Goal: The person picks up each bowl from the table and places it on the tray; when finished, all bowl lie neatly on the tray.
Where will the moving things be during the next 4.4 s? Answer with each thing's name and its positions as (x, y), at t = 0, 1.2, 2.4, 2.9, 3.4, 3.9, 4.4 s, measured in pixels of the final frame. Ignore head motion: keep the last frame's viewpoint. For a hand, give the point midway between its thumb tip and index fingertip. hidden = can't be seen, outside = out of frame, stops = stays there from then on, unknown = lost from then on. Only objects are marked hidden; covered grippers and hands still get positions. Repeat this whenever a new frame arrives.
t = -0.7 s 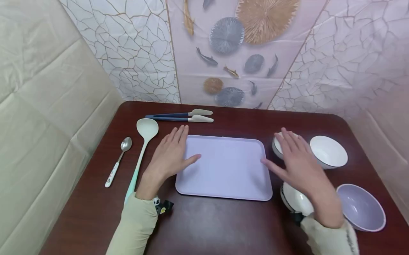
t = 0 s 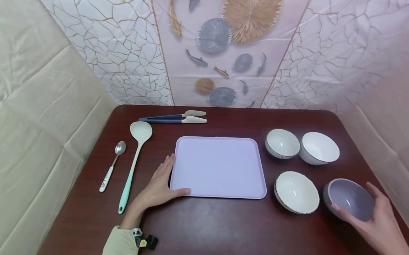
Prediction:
purple bowl: (349, 201) (349, 197) (191, 139) (193, 144) stops
right hand: (353, 193) (356, 195) (199, 138) (199, 143) (216, 135) (330, 138) (328, 148)

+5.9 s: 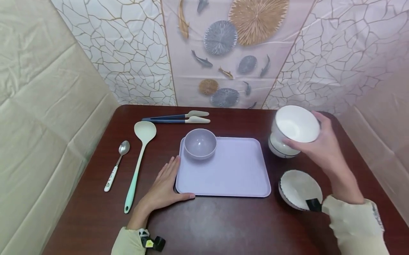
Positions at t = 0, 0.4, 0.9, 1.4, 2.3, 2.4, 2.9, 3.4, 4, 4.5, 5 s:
white bowl with thin black rim: (296, 127) (257, 128) (242, 139) (239, 143) stops
white bowl with scalloped rim: (300, 190) (300, 190) (300, 190) (300, 190) (300, 190) (300, 190) (300, 190) (300, 191) (305, 176) (256, 171) (212, 174)
right hand: (302, 125) (263, 127) (248, 139) (245, 143) (248, 140) (250, 142) (304, 178) (303, 190) (310, 174) (261, 172) (218, 174)

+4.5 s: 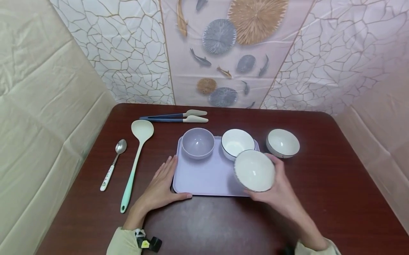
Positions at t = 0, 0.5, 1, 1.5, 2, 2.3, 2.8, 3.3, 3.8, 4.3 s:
white bowl with scalloped rim: (254, 171) (210, 174) (201, 176) stops
off-white bowl with brown rim: (282, 144) (282, 144) (282, 144) (282, 144) (282, 144) (281, 143) (282, 141) (284, 141) (270, 158) (247, 174)
right hand: (259, 172) (216, 174) (207, 176) (207, 175) (273, 138) (285, 142) (286, 140) (289, 140) (274, 157) (251, 174)

